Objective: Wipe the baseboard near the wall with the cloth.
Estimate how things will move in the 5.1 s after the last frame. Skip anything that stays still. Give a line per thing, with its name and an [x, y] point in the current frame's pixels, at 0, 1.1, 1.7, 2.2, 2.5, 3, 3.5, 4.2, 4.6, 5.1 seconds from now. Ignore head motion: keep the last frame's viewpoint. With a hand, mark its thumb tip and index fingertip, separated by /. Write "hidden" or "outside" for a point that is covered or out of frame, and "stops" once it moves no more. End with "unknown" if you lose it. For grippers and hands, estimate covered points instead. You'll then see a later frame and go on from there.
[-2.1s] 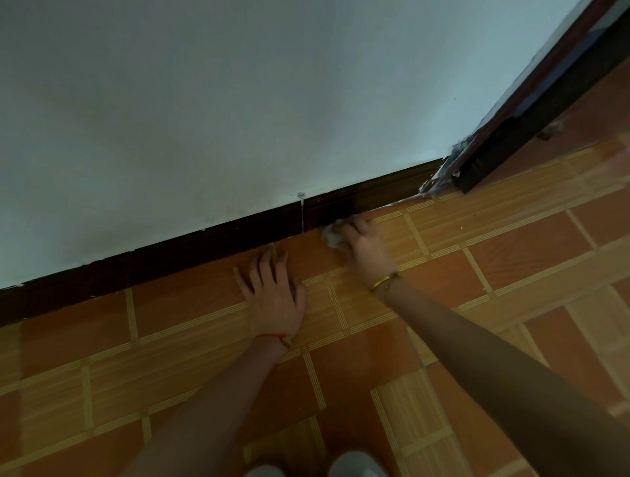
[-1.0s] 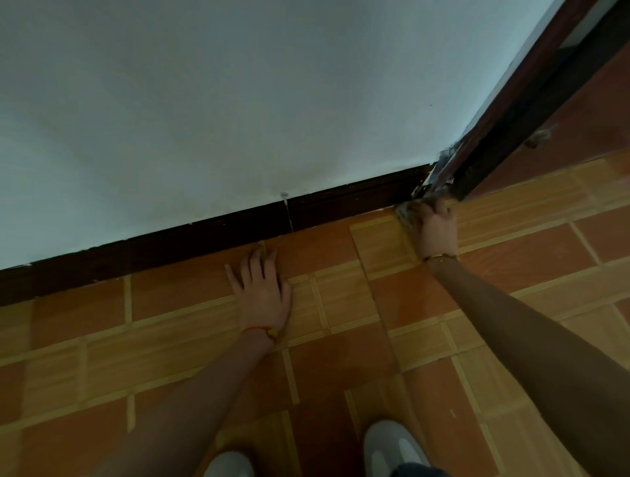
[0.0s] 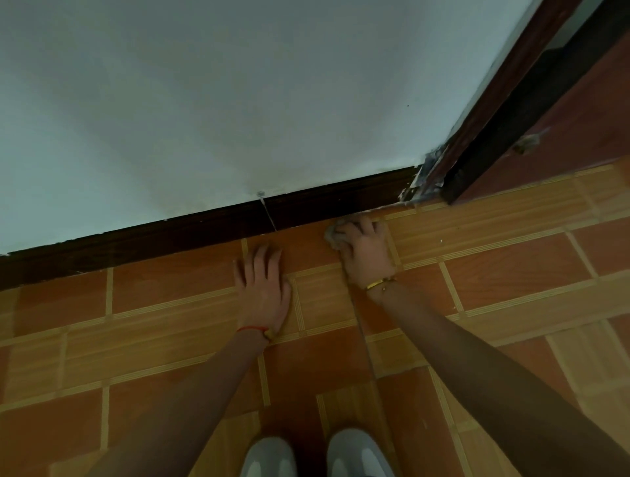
crumpled gray cloth: [337, 236] [318, 209] [324, 203] [359, 194] [332, 204] [335, 214] [348, 192] [308, 209] [332, 204] [242, 220]
left hand: [282, 276]/[275, 253] [283, 275]/[277, 251] [283, 275]/[277, 252] [282, 274]/[276, 251] [282, 275]/[276, 250] [282, 275]/[275, 252] [283, 274]/[276, 251] [270, 281]/[267, 259] [226, 295]/[220, 272] [227, 295]/[220, 272]
right hand: [347, 242]/[342, 228] [318, 208]/[331, 193] [326, 204]/[335, 188] [358, 197]/[366, 180] [336, 206]/[341, 188] [334, 218]/[346, 203] [346, 194]/[356, 181] [303, 212]/[313, 199] [330, 207]/[342, 195] [242, 225]/[246, 210]

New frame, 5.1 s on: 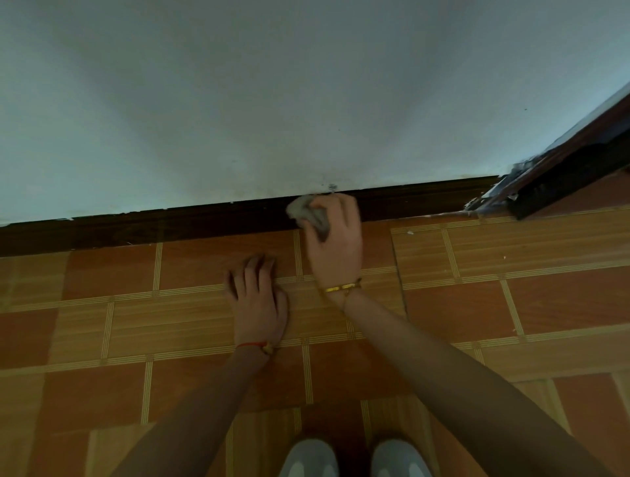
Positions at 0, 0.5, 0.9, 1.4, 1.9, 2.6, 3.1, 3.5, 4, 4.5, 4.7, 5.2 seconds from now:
crumpled gray cloth: [308, 213] [316, 217] [396, 210] [319, 231] [349, 236] [411, 232] [436, 229] [387, 237] [375, 233] [346, 224] [316, 224] [367, 216]
left hand: [277, 287]/[270, 262] [275, 286]/[269, 263] [275, 286]/[269, 264] [275, 286]/[269, 264] [277, 286]/[269, 264] [326, 283]/[318, 257] [330, 282]/[320, 255] [331, 280]/[320, 255] [303, 283]/[297, 263] [271, 286]/[263, 263] stops
right hand: [307, 219]/[315, 203] [316, 224]/[323, 210] [390, 214]/[404, 202] [329, 244]/[323, 224] [361, 246]/[355, 231] [420, 241]/[419, 221] [449, 238]/[446, 221] [403, 245]/[393, 228] [388, 246]/[383, 224] [345, 229]/[355, 213] [315, 226]/[326, 213] [366, 213]/[378, 207]

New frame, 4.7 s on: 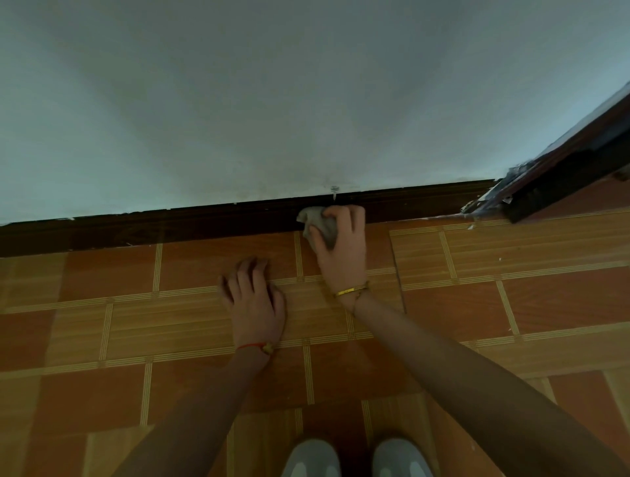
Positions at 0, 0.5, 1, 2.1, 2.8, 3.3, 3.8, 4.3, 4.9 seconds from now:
crumpled gray cloth: [317, 225] [368, 218] [326, 217] [341, 213] [384, 211] [460, 202] [439, 207] [378, 219] [424, 202]
left hand: [272, 287]/[262, 264] [270, 287]/[261, 265] [271, 286]/[262, 264] [271, 287]/[262, 266] [320, 282]/[316, 258] stops
right hand: [316, 228]/[328, 214] [367, 215]/[378, 209] [325, 216]/[336, 207] [339, 213]/[349, 202] [385, 209]/[394, 200] [461, 202]/[471, 193] [443, 206]/[451, 197] [381, 223]/[385, 214] [426, 200]/[432, 192]

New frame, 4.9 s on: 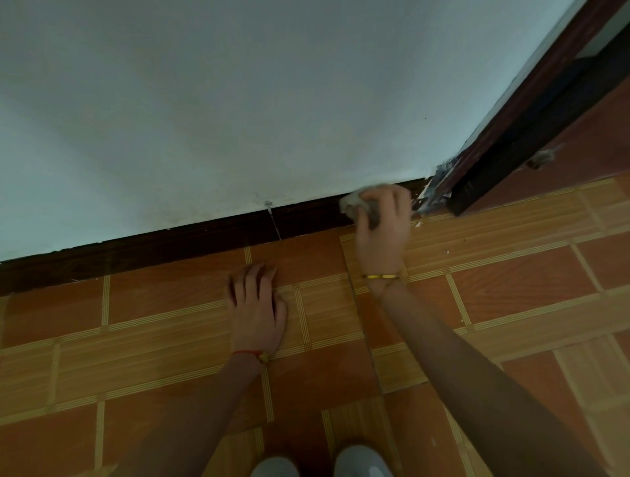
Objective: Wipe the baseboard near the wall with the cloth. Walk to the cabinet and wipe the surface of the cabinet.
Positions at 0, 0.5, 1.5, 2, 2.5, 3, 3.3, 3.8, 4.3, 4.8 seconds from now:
crumpled gray cloth: [359, 206] [407, 201] [326, 242] [396, 225] [345, 243] [337, 245] [302, 262] [333, 228] hidden hidden
left hand: [276, 294]/[271, 272] [276, 294]/[272, 272] [276, 294]/[272, 271] [276, 294]/[271, 272] [276, 293]/[271, 272] [278, 294]/[273, 272] [266, 306]/[264, 284] [226, 276]/[220, 249] unknown
right hand: [362, 203]/[365, 195] [412, 202]/[416, 193] [324, 253]/[321, 244] [402, 232]/[403, 219] [354, 248]/[347, 236] [350, 264]/[338, 247] [315, 276]/[301, 252] [338, 239]/[332, 205] unknown

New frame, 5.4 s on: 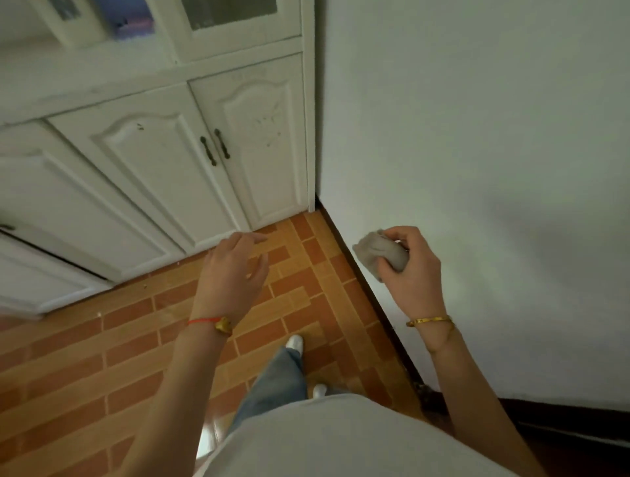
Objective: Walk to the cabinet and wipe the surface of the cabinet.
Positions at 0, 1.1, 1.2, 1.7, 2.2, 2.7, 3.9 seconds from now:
crumpled gray cloth: [380, 254] [147, 268] [102, 267] outside outside outside outside
left hand: [264, 255]/[265, 240] outside outside outside outside outside outside
right hand: [379, 256]/[385, 234] [149, 271]/[138, 249] [103, 269]/[91, 248] outside outside outside outside

